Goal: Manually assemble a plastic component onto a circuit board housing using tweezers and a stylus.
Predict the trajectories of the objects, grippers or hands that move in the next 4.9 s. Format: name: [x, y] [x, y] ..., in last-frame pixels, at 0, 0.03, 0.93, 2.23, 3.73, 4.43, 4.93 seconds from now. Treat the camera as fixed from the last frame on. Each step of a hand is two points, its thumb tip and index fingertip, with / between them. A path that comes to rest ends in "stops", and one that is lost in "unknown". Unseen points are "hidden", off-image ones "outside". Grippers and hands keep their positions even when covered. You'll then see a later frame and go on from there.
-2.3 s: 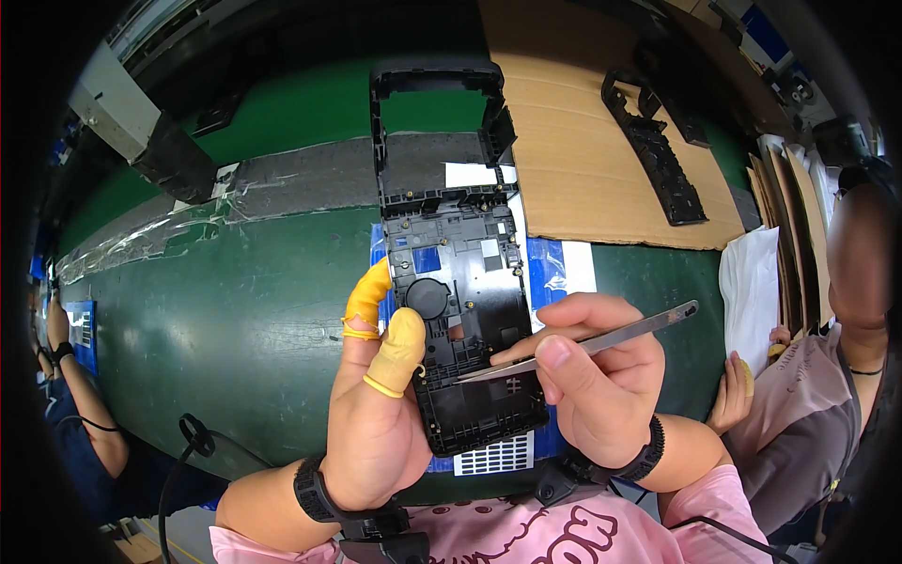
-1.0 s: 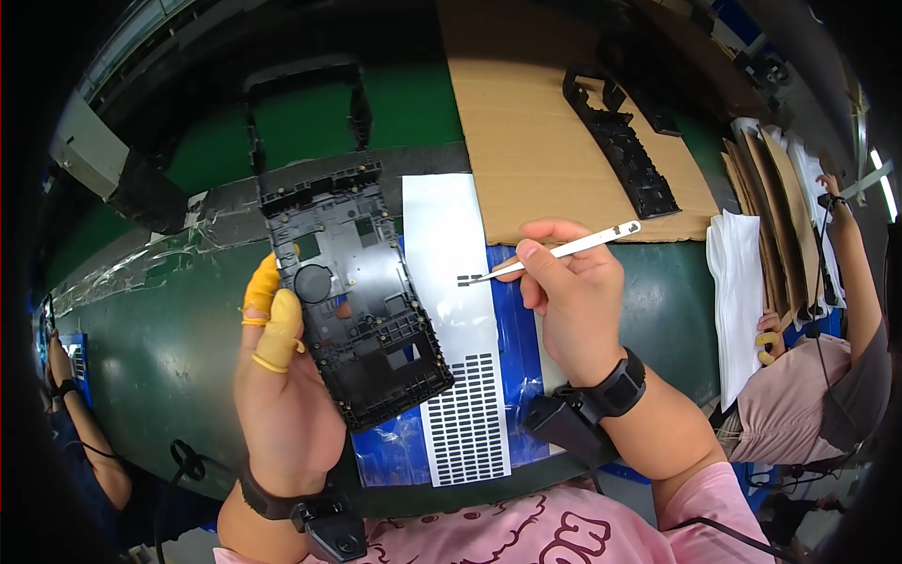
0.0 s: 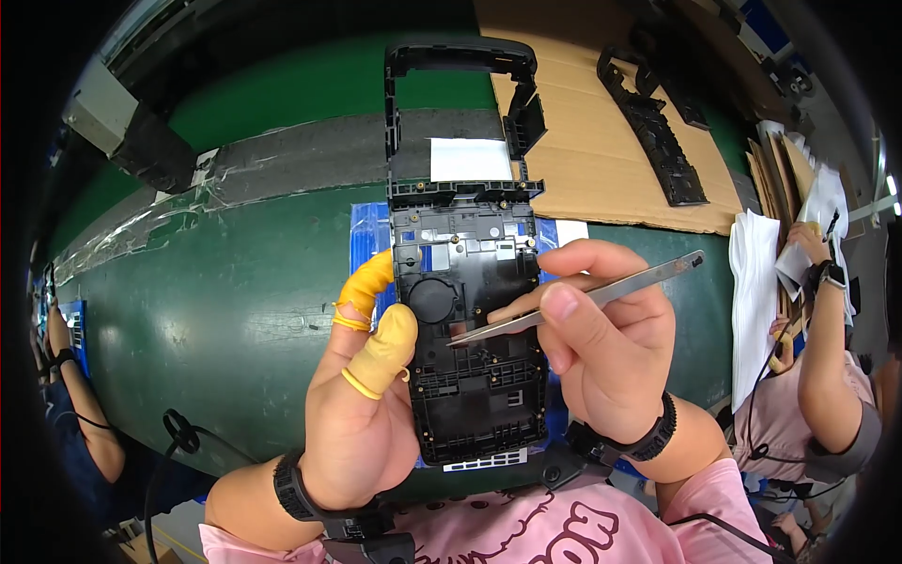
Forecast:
metal tweezers: [578, 303] [578, 304] [671, 251] [710, 250] [612, 307] [575, 344] [568, 339]
black plastic housing: [465, 261] [464, 262] [460, 258] hidden outside stops
black plastic housing: [653, 131] [653, 131] [653, 131] [540, 81] [437, 254] [441, 266] [434, 260]
left hand: [394, 306]/[403, 252] [394, 306]/[403, 252] [416, 318]/[394, 248] [436, 26]/[452, 48] [348, 250]/[394, 220] [358, 271]/[397, 235] [352, 264]/[395, 231]
right hand: [548, 300]/[543, 257] [549, 298]/[545, 257] [689, 231]/[672, 198] [703, 229]/[689, 216] [590, 304]/[579, 264] [548, 349]/[536, 307] [537, 340]/[525, 304]

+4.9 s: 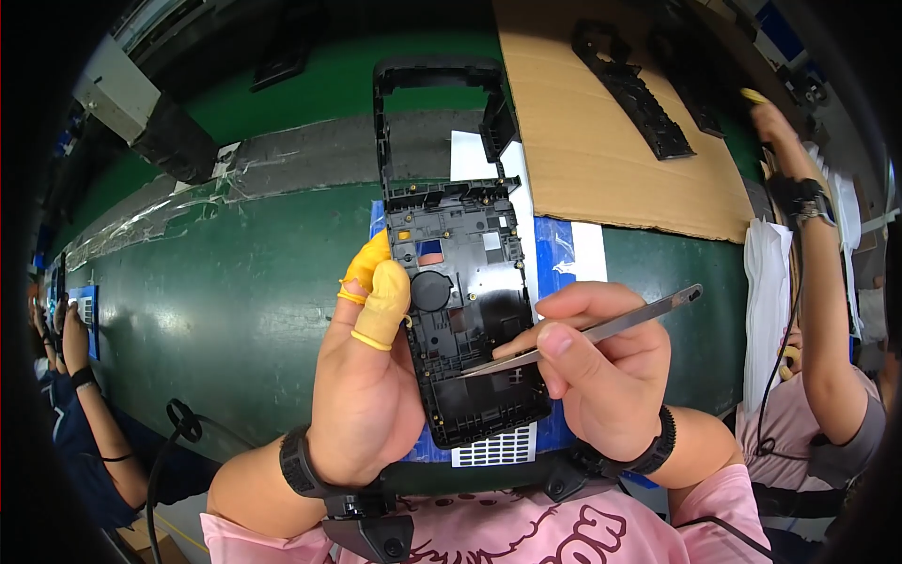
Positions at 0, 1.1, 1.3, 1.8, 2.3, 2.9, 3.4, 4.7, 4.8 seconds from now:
metal tweezers: [582, 338] [619, 207] [606, 215] [601, 221] [602, 221] [605, 228] [591, 310] [580, 302] [581, 303]
black plastic housing: [458, 258] [358, 195] [297, 168] [304, 178] [356, 197] [358, 209] [467, 259] stops
left hand: [380, 258]/[421, 229] [341, 273]/[319, 176] [275, 251]/[265, 177] [235, 229]/[281, 189] [279, 232]/[320, 199] [288, 241]/[332, 204] [407, 290]/[425, 239] [406, 296]/[417, 241] [410, 299]/[419, 241]
right hand: [553, 338]/[542, 303] [601, 190]/[593, 180] [579, 206]/[577, 193] [577, 214]/[574, 200] [576, 215]/[573, 200] [580, 220]/[577, 205] [552, 314]/[542, 278] [546, 300]/[540, 265] [544, 300]/[540, 265]

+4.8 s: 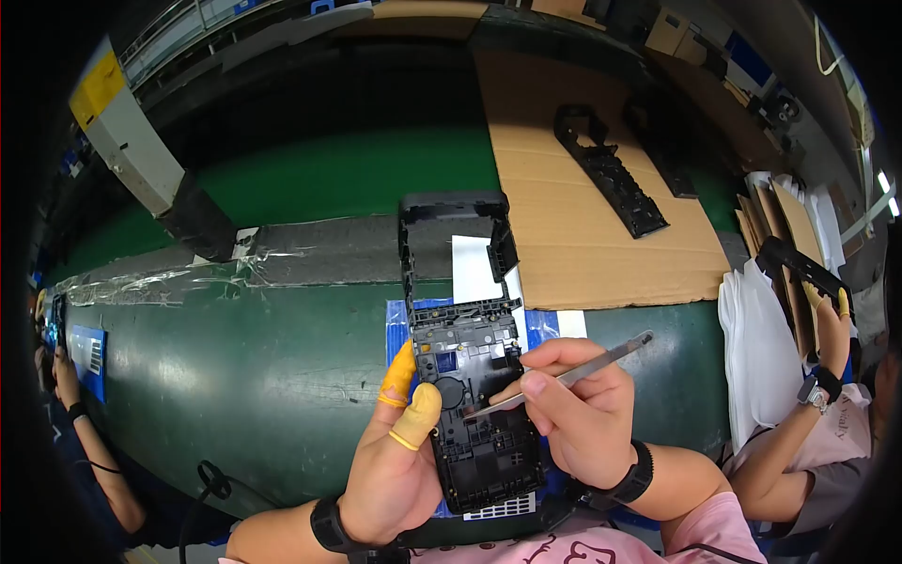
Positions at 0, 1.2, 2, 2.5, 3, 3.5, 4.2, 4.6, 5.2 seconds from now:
metal tweezers: [561, 382] [556, 375] [558, 376] [560, 379] [561, 376] [575, 364] [703, 318] [680, 304] [606, 375]
black plastic housing: [468, 352] [467, 354] [467, 353] [468, 353] [468, 352] [470, 340] [406, 111] stops
black plastic housing: [609, 172] [609, 172] [609, 172] [609, 172] [609, 172] [609, 172] [622, 173] [535, 173] [415, 345]
right hand: [532, 382]/[528, 355] [536, 372]/[526, 350] [536, 372]/[526, 349] [540, 374]/[531, 351] [538, 373]/[529, 350] [568, 351]/[560, 330] [708, 305]/[696, 293] [678, 299]/[666, 286] [574, 377]/[578, 359]

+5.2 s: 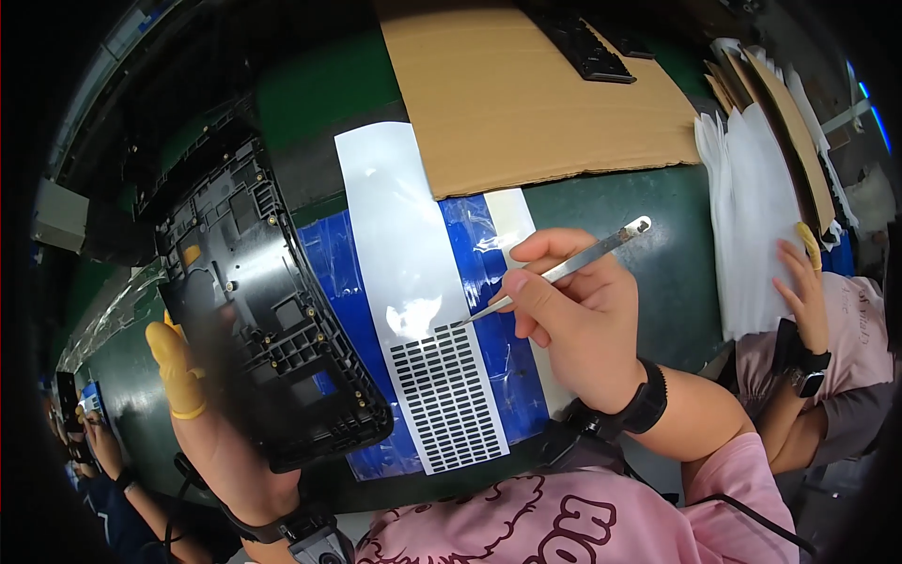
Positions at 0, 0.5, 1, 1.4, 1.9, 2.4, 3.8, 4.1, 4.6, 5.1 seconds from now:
metal tweezers: [561, 272] [554, 276] [470, 323] [462, 324] [462, 330] [467, 322] [541, 287] [562, 280] [491, 286] [505, 320]
black plastic housing: [261, 289] [245, 266] [301, 285] [306, 277] [288, 283] [283, 277] [164, 245] [219, 268] [342, 275] hidden
left hand: [157, 343]/[199, 293] [208, 326]/[226, 271] [259, 312]/[296, 261] [262, 308]/[295, 256] [261, 320]/[291, 263] [263, 320]/[289, 261] [189, 317]/[220, 264] [218, 307]/[247, 251] [293, 318]/[339, 272] unknown
right hand: [515, 281]/[518, 255] [517, 280]/[518, 256] [420, 342]/[414, 286] [438, 340]/[424, 279] [434, 345]/[420, 290] [432, 338]/[416, 283] [500, 290]/[499, 264] [532, 277]/[528, 245] [458, 302]/[448, 252] [470, 324]/[463, 270]

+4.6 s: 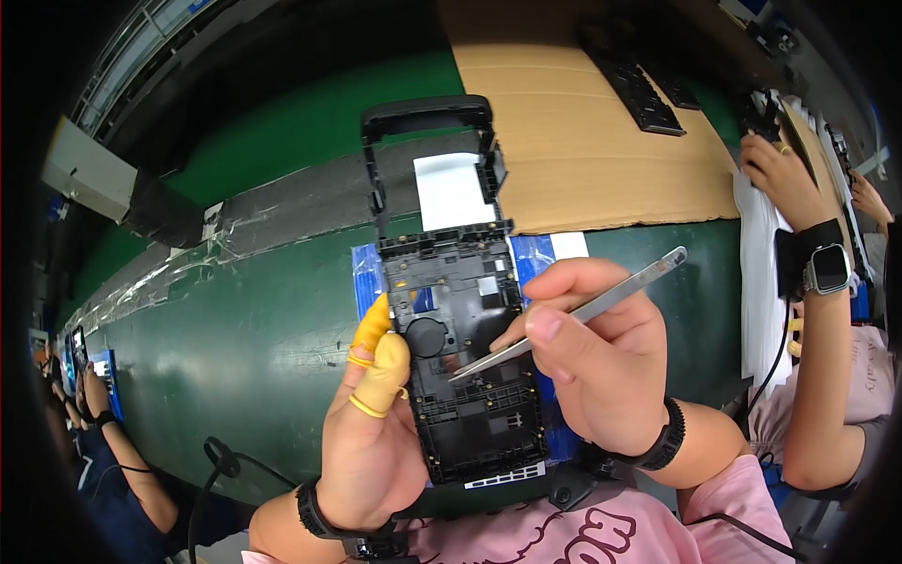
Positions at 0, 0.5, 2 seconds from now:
metal tweezers: [571, 319] [578, 348] hidden
black plastic housing: [454, 296] hidden [397, 150]
right hand: [542, 329]/[537, 286] [550, 349]/[546, 303] outside

